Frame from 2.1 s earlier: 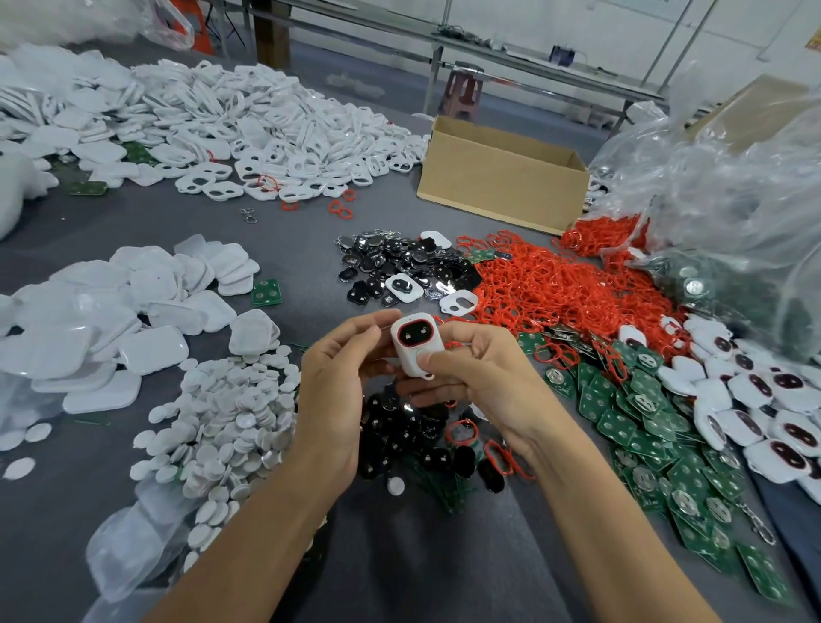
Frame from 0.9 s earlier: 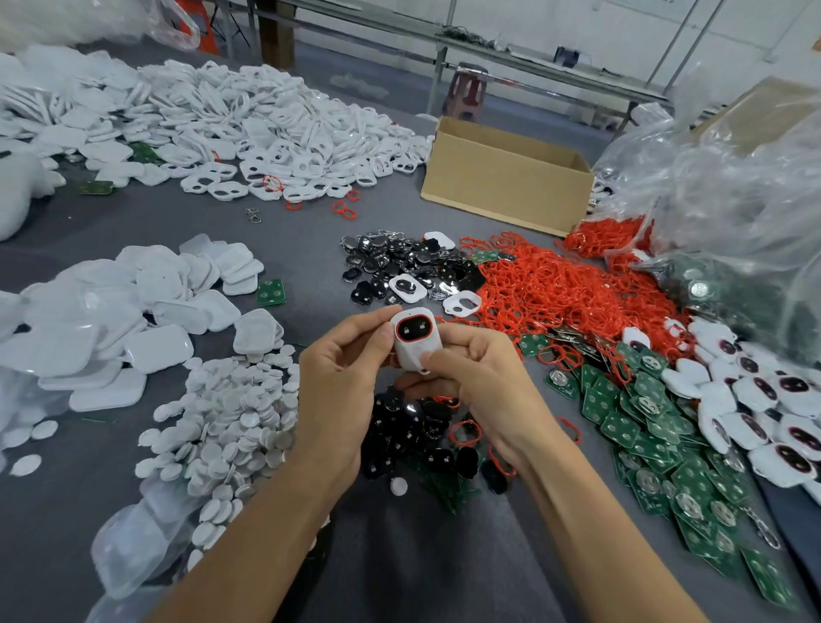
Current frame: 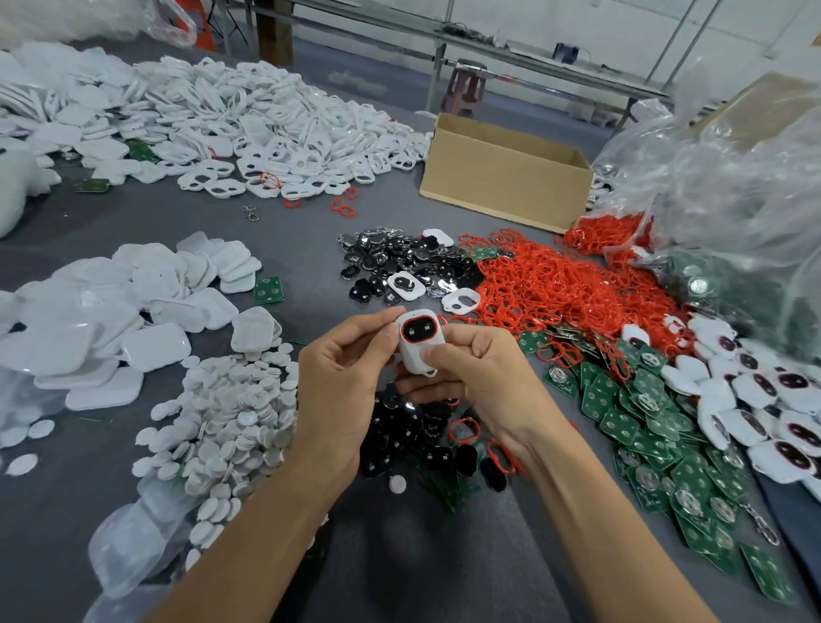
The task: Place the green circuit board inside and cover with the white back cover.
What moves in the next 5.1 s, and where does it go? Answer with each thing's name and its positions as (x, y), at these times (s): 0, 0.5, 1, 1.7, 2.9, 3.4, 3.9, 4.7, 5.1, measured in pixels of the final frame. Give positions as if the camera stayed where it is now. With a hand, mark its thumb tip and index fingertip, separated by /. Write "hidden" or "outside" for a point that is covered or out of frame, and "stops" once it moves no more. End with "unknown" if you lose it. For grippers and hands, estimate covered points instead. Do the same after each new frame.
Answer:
left hand: (399, 326)/(404, 307) (399, 328)/(405, 308) (400, 330)/(405, 309) (392, 327)/(401, 307) (416, 340)/(408, 315) (413, 339)/(409, 309) (421, 345)/(418, 317) (405, 331)/(414, 302) (394, 321)/(416, 305)
right hand: (418, 353)/(404, 355) (419, 353)/(405, 353) (423, 352)/(408, 352) (416, 347)/(398, 342) (421, 353)/(410, 350) (416, 351)/(401, 345) (424, 350)/(412, 359) (426, 348)/(407, 335) (416, 356)/(412, 320)

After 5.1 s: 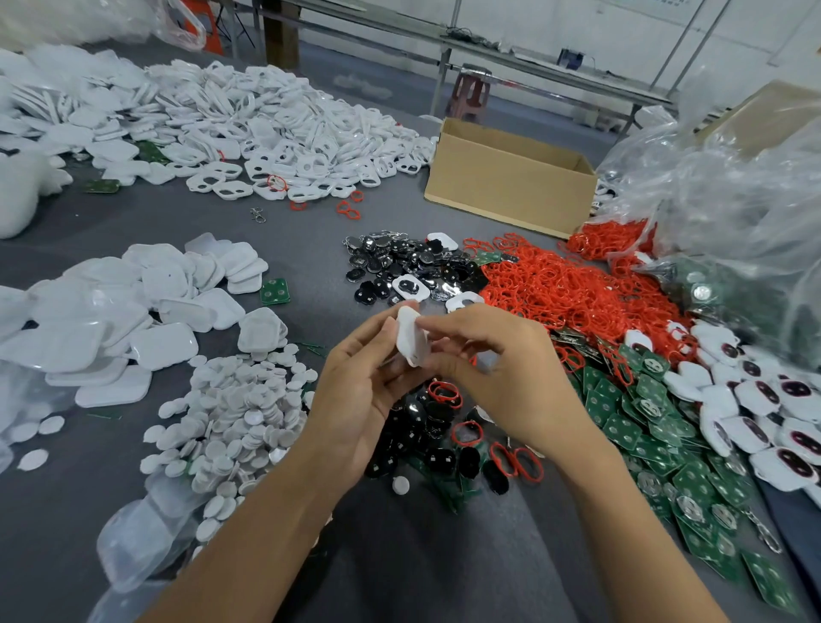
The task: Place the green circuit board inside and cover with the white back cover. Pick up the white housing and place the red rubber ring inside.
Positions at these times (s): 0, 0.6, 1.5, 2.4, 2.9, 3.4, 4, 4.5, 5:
assembled white keychain device: (412, 337) (418, 340) (445, 355) (383, 322) (388, 327) stops
white back cover: (259, 331) (259, 331) (259, 331) (259, 331) (269, 327) (279, 323) (421, 375) (284, 324) (282, 348)
left hand: (399, 324)/(421, 308) (412, 329)/(428, 315) (442, 358)/(447, 332) (352, 320)/(340, 302) (306, 305)/(311, 279) (283, 333)/(281, 304) (416, 367)/(423, 356) (279, 326)/(290, 308) (478, 298)/(480, 287)
right hand: (420, 358)/(417, 323) (435, 356)/(420, 327) (442, 379)/(418, 331) (358, 341)/(392, 286) (447, 361)/(453, 321) (528, 389)/(523, 369) (522, 394)/(512, 377) (512, 403)/(503, 382) (556, 396)/(551, 379)

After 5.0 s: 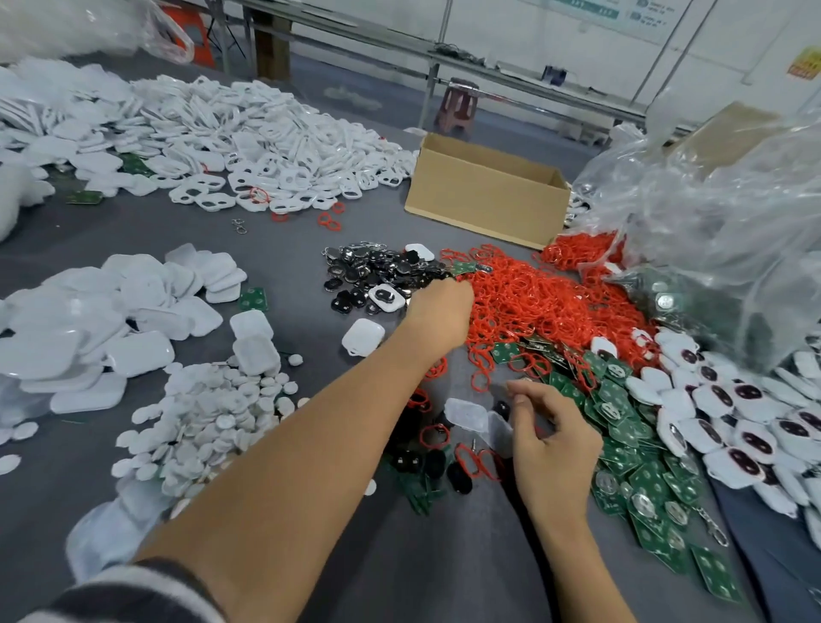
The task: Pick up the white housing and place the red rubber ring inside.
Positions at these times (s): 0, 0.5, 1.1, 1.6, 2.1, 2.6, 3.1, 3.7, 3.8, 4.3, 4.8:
white front housing with cutouts: (442, 321) (447, 329) (386, 329) (382, 364) (400, 361) (398, 349) (421, 350) (416, 346) (417, 346) (406, 337) (402, 334)
red rubber ring: hidden hidden hidden (424, 365) (411, 337) (432, 323) (432, 328) (426, 336) (445, 341) (441, 336) (439, 337)
left hand: (451, 307)/(454, 296) (462, 322)/(457, 304) (368, 311)/(370, 313) (388, 333)/(394, 333) (394, 329)/(425, 328) (423, 341)/(426, 339) (433, 357)/(438, 340) (433, 351)/(440, 343) (436, 351)/(442, 341) (429, 343)/(431, 332) (425, 339)/(427, 330)
right hand: (520, 399)/(511, 383) (519, 393)/(508, 383) (462, 393)/(451, 378) (430, 374)/(423, 355) (413, 347)/(402, 328) (428, 336)/(423, 313) (430, 339)/(460, 277) (450, 347)/(428, 337) (447, 342)/(437, 331) (442, 337)/(439, 332) (435, 345)/(452, 340)

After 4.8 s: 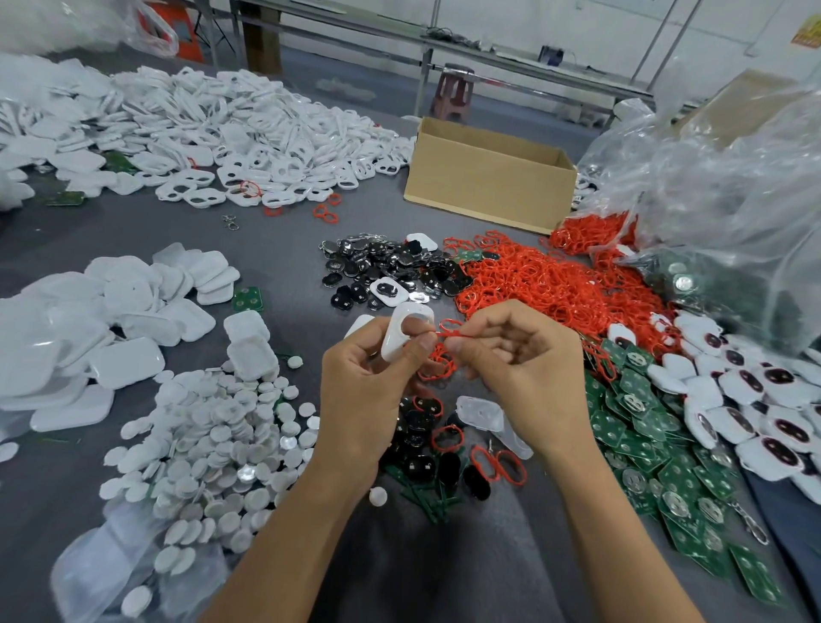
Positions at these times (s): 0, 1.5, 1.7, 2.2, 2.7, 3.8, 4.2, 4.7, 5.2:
white front housing with cutouts: (407, 330) (436, 357) (440, 356) (438, 356) (437, 358) (434, 348) (426, 351) (367, 342) (372, 343)
red rubber ring: (448, 333) (447, 347) (444, 342) (439, 342) (440, 344) (437, 338) (429, 339) (366, 328) (380, 333)
left hand: (432, 335)/(434, 326) (433, 344)/(458, 349) (443, 347)/(460, 335) (451, 349)/(465, 335) (448, 349)/(463, 336) (447, 349)/(452, 333) (442, 350)/(445, 337) (375, 319)/(379, 304) (376, 314)/(395, 310)
right hand: (443, 341)/(462, 335) (462, 336)/(450, 334) (458, 334)/(451, 329) (464, 331)/(453, 332) (463, 331)/(453, 331) (446, 338)/(435, 331) (444, 327)/(426, 335) (459, 385)/(425, 379) (415, 413)/(420, 399)

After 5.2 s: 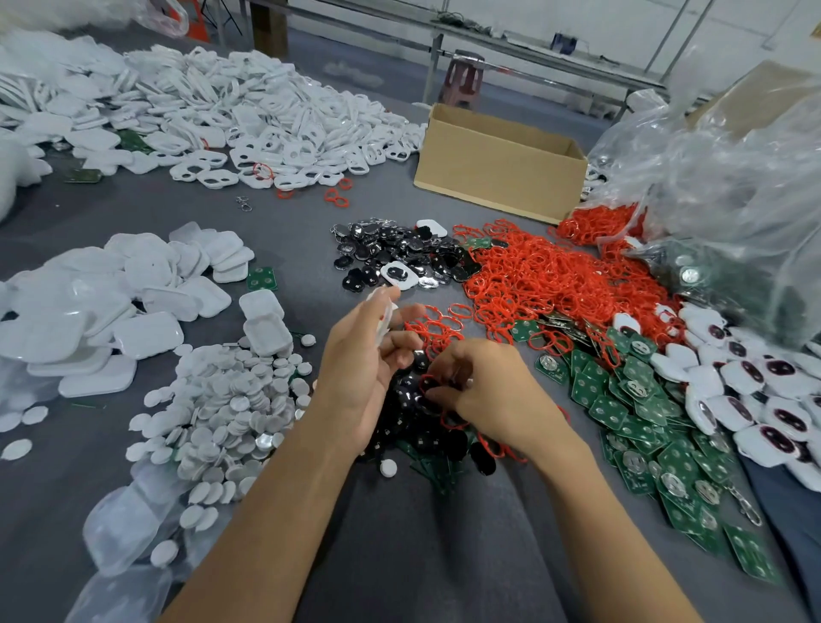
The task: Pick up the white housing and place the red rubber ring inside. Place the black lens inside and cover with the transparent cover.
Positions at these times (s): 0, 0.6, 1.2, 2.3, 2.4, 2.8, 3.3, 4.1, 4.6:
white front housing with cutouts: (385, 322) (406, 330) (403, 328) (416, 329) (417, 329) (406, 331) (394, 331) (441, 337) (435, 339)
red rubber ring: (393, 313) (408, 319) (404, 317) (418, 320) (419, 320) (407, 324) (396, 322) hidden hidden
black oval lens: hidden (483, 359) (462, 342) (465, 337) (465, 340) (459, 339) (443, 330) (450, 325) (438, 327)
left hand: (390, 294)/(408, 290) (405, 317)/(430, 313) (410, 334)/(425, 307) (461, 336)/(449, 322) (461, 339)/(450, 328) (456, 342)/(448, 334) (438, 330)/(430, 331) (448, 337)/(475, 327) (435, 325)/(465, 333)
right hand: (424, 392)/(430, 379) (469, 367)/(466, 360) (471, 340)/(462, 339) (472, 345)/(462, 335) (471, 347)/(460, 336) (464, 345)/(449, 338) (440, 344)/(437, 327) (461, 338)/(450, 312) (453, 337)/(438, 315)

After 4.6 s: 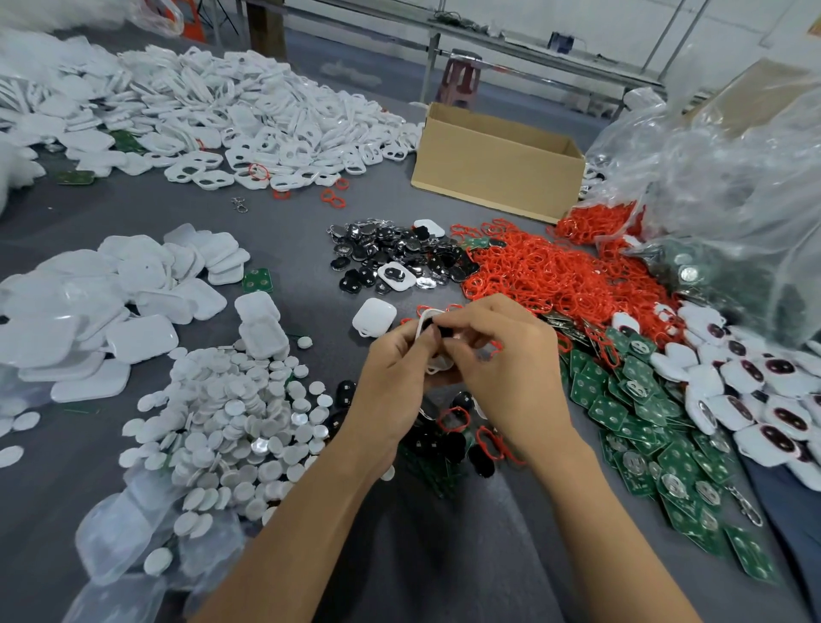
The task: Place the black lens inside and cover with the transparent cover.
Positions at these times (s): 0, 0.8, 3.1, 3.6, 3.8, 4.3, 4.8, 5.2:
white front housing with cutouts: (432, 340) (452, 320) hidden hidden hidden (400, 322) stops
black oval lens: (435, 329) (451, 307) hidden hidden hidden (388, 315) stops
small white round button: hidden hidden hidden hidden (317, 316) (430, 304) (426, 296) (425, 305)
left hand: (433, 326)/(463, 335) (444, 331)/(440, 287) unknown
right hand: (450, 339)/(436, 317) (463, 307)/(442, 304) (302, 335)/(284, 335) (313, 354)/(302, 350) (324, 319)/(335, 322) (429, 308)/(419, 279) (423, 312)/(435, 311) (412, 314)/(422, 294)

